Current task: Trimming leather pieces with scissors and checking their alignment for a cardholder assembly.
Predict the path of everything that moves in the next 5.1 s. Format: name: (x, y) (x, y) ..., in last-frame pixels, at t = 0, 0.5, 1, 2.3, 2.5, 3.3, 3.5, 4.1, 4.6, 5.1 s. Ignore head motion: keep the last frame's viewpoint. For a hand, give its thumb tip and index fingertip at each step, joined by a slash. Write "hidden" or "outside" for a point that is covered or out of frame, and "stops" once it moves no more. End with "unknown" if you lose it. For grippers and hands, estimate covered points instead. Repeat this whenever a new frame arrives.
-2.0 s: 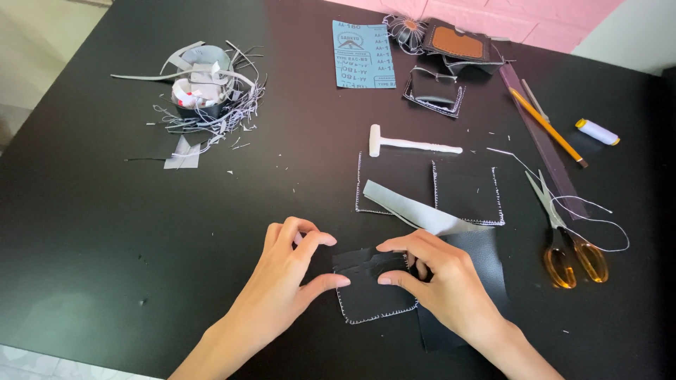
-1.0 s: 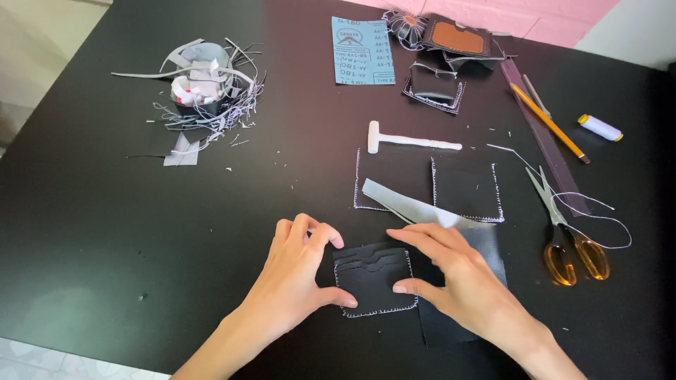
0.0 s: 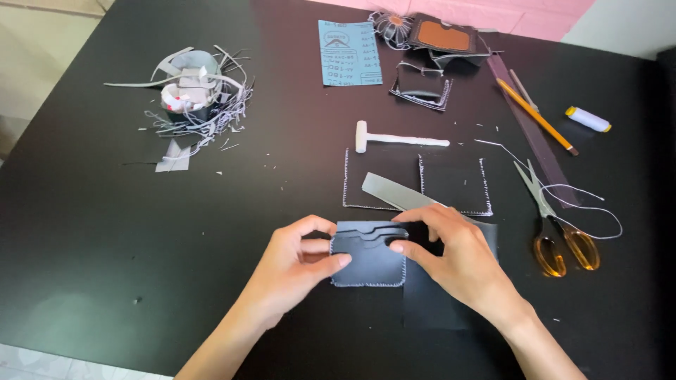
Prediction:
white-stitched black leather card pocket: (368, 259) (373, 253) (375, 252) (378, 244) (379, 243) (391, 301) (395, 322) (409, 323) (411, 313) (391, 246)
large irregular black leather sheet: (441, 264) (446, 268) (447, 269) (447, 263) (449, 262) (473, 275) (485, 276) (482, 274) (475, 262) (452, 221)
left hand: (350, 258)/(343, 243) (348, 250)/(352, 231) (351, 250)/(357, 230) (381, 248)/(377, 226) (378, 246)/(378, 229) (361, 322)/(388, 313) (325, 303)/(362, 309) (370, 314)/(378, 319) (362, 283)/(372, 282) (371, 252)/(373, 224)
right hand: (396, 249)/(394, 225) (411, 252)/(412, 222) (412, 242)/(410, 224) (413, 236)/(411, 223) (417, 236)/(416, 220) (465, 300)/(437, 296) (463, 305)/(445, 306) (484, 318)/(454, 305) (461, 295)/(445, 282) (454, 210)/(434, 208)

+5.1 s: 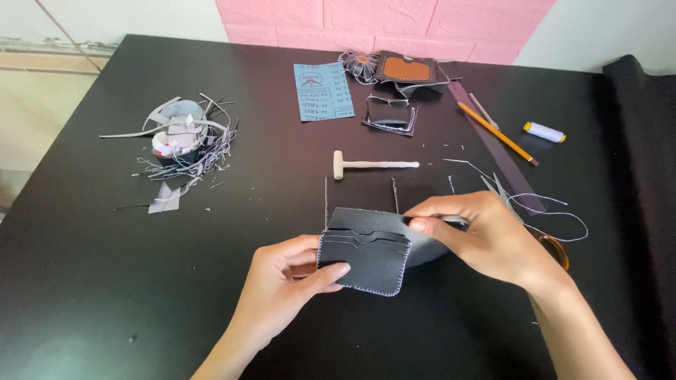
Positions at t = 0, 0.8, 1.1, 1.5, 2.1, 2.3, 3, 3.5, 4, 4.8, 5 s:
white-stitched black leather card pocket: (363, 263) (363, 268) (349, 272) (307, 301) (297, 288) (297, 286) (289, 285) (278, 289) (282, 289) (283, 276) (288, 296)
large irregular black leather sheet: (414, 234) (416, 245) (405, 235) (383, 228) (378, 221) (380, 220) (370, 218) (361, 222) (360, 220) (360, 219) (361, 232)
orange-handled scissors: (518, 225) (518, 225) (518, 225) (518, 225) (544, 260) (571, 284) (390, 288) (375, 280) (382, 275) (389, 282) (380, 280)
left hand: (344, 270)/(347, 244) (349, 281)/(352, 251) (345, 271)/(352, 246) (317, 284)/(329, 258) (309, 258)/(325, 236) (309, 256)/(327, 242) (303, 257)/(319, 244) (296, 262)/(303, 259) (301, 263)/(305, 262) (294, 243)/(301, 263) (299, 261)/(313, 275)
right hand: (414, 225)/(398, 224) (396, 246)/(381, 230) (423, 205)/(420, 173) (547, 272)/(555, 252) (553, 295)/(569, 285) (591, 333)/(589, 317) (433, 308)/(411, 357) (416, 294)/(377, 337) (407, 295)/(387, 329) (394, 307)/(393, 327) (412, 306)/(389, 333)

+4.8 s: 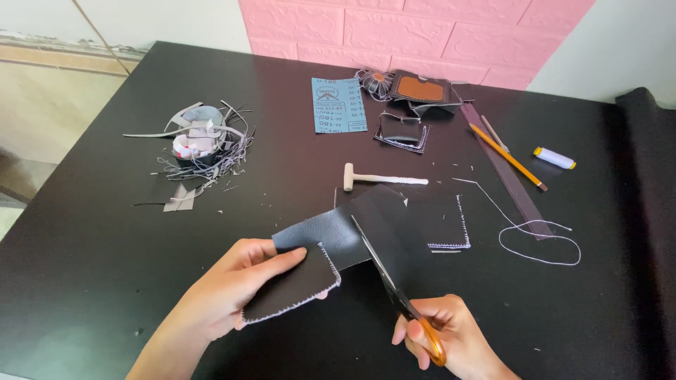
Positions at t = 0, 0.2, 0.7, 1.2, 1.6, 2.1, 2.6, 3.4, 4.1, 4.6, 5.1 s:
white-stitched black leather card pocket: (292, 283) (295, 302) (291, 302) (289, 295) (286, 295) (242, 275) (246, 276) (267, 272) (264, 269) (333, 296) (389, 276)
large irregular black leather sheet: (370, 232) (370, 245) (364, 240) (364, 234) (365, 235) (372, 239) (372, 239) (372, 239) outside outside outside
small rectangular black leather piece: hidden hidden hidden hidden hidden (264, 220) (265, 222) (284, 219) (277, 219) (365, 255) (424, 231)
orange-handled scissors: (397, 296) (391, 292) (374, 284) (376, 278) (377, 274) (457, 306) (488, 325) stops
left hand: (305, 251)/(311, 271) (309, 269)/(321, 283) (302, 267)/(299, 293) (300, 259)/(278, 286) (299, 262)/(292, 283) (246, 240)/(266, 249) (248, 244)/(263, 248) (264, 245)/(281, 235) (261, 241)/(277, 240) (347, 263)/(362, 272) (413, 247)/(390, 260)
right hand: (399, 322)/(397, 343) (419, 322)/(393, 348) (398, 307)/(379, 334) (388, 303)/(383, 329) (386, 304)/(387, 328) (463, 346)/(464, 317) (397, 243)/(406, 200) (356, 257)/(363, 222) outside (503, 325)/(491, 286) (487, 258)/(458, 237)

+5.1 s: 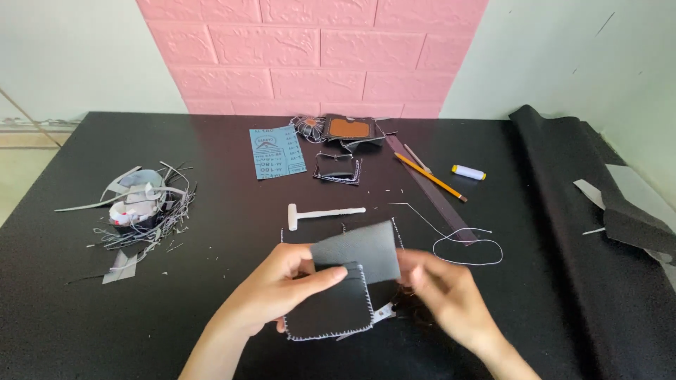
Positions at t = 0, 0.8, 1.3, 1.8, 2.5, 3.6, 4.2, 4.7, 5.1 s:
white-stitched black leather card pocket: (328, 304) (304, 286) (289, 274) stops
small rectangular black leather piece: (356, 256) (344, 239) (297, 222) (281, 212) (270, 213) (275, 217) (269, 217) (286, 228) (284, 225)
orange-handled scissors: (393, 309) (393, 309) (391, 305) (438, 302) (285, 267) (302, 265) (305, 265) (302, 260) (310, 261)
left hand: (345, 273)/(327, 289) (347, 250)/(297, 274) (295, 220)/(306, 208) (295, 232)/(291, 206) (293, 233)/(283, 208) (302, 237)/(292, 213) (298, 235)/(287, 209) (313, 245)/(306, 223) (313, 244)/(307, 231)
right hand: (412, 271)/(391, 256) (371, 256)/(357, 256) (439, 317)/(421, 298) (479, 317)/(465, 305) (338, 299)/(314, 321) (346, 307)/(346, 330) (338, 303)/(357, 328) (346, 291)/(353, 328) (342, 292)/(360, 327)

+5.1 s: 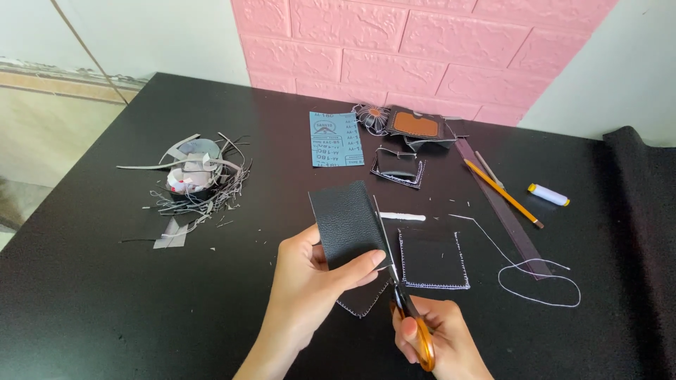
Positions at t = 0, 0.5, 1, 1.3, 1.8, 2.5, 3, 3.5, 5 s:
small rectangular black leather piece: (350, 227) (349, 252) (265, 241) (252, 242) (243, 242) (228, 244) (227, 244) (321, 229) (380, 259)
orange-handled scissors: (398, 288) (391, 292) (312, 275) (300, 273) (286, 266) (274, 265) (287, 259) (399, 280) (481, 277)
left hand: (381, 256)/(372, 238) (356, 245)/(362, 265) (270, 236)/(281, 232) (256, 235)/(265, 246) (248, 237)/(247, 262) (237, 238)/(221, 271) (231, 235)/(216, 271) (324, 226)/(333, 211) (385, 266)/(386, 252)
right hand: (405, 315)/(413, 353) (406, 317)/(398, 353) (325, 303)/(342, 342) (310, 297)/(329, 333) (287, 282)/(312, 318) (273, 280)/(303, 315) (295, 268)/(311, 321) (426, 305)/(377, 328) (422, 287)/(415, 280)

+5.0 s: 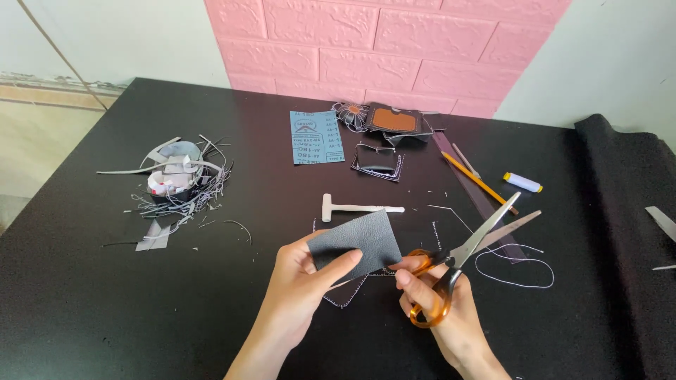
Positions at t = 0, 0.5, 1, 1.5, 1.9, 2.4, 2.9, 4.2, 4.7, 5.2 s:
small rectangular black leather piece: (355, 247) (344, 236) (359, 254) (359, 264) (356, 261) (334, 247) (348, 268) (370, 295) (374, 303) (374, 306)
orange-handled scissors: (454, 261) (408, 273) (397, 279) (398, 281) (396, 279) (392, 287) (413, 324) hidden hidden (428, 362)
left hand: (359, 253)/(361, 241) (344, 238)/(343, 229) (377, 263)/(356, 247) (379, 269)/(363, 254) (376, 263)/(363, 261) (354, 253)/(346, 229) (367, 278)/(357, 245) (388, 312)/(382, 286) (393, 320)/(390, 290) (393, 325)/(386, 302)
right hand: (398, 273)/(393, 268) (417, 291)/(352, 286) (395, 312)/(373, 301) (400, 313)/(380, 310) (400, 310)/(370, 346) (396, 308)/(357, 322) (413, 353)/(383, 357) unknown

